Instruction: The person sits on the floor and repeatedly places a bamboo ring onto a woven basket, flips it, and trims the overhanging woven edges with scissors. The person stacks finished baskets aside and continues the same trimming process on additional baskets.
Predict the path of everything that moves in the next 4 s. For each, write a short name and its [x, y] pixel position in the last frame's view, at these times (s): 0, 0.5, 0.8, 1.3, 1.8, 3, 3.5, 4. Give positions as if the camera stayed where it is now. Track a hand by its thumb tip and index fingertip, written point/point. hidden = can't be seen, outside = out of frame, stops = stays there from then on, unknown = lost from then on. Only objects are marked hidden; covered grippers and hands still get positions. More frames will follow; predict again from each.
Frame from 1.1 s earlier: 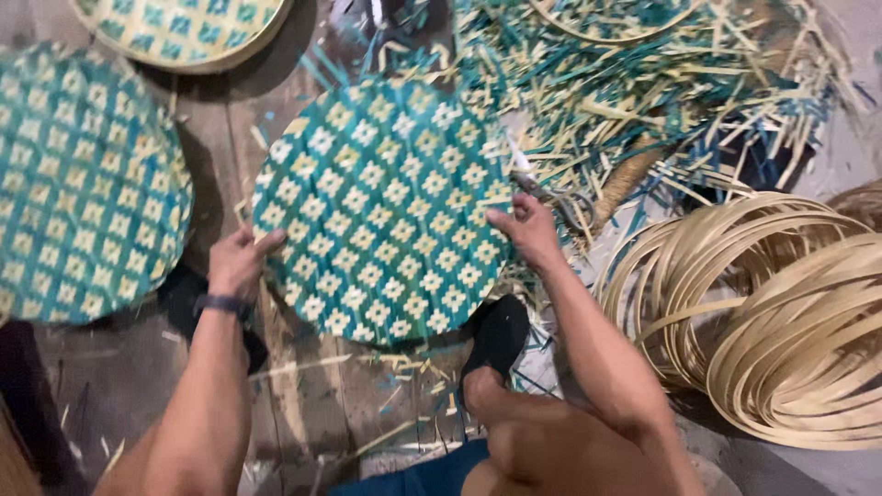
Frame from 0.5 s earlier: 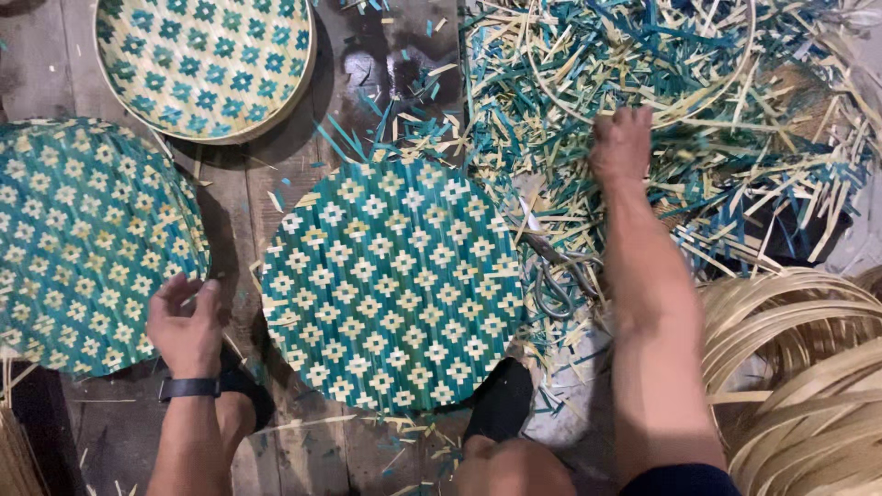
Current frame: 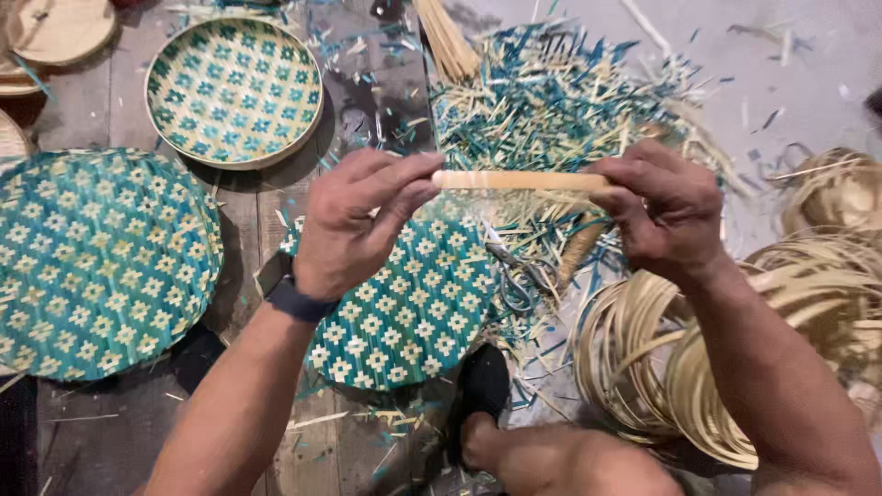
bamboo ring: [521, 180] outside outside [325, 283] [368, 343] [378, 287] [382, 286] [385, 295]
left hand: [430, 197]/[438, 160] [327, 268]/[391, 335] [325, 286]/[357, 352] [191, 284]/[226, 289] [234, 274]/[251, 305] [299, 311]/[292, 291] [302, 308]/[297, 292] unknown
right hand: [595, 187]/[587, 175] [364, 340]/[423, 308] [358, 339]/[400, 320] [540, 215]/[496, 214] [511, 221]/[510, 255] [468, 279]/[472, 267] [473, 280]/[476, 270] [370, 396]/[367, 335]

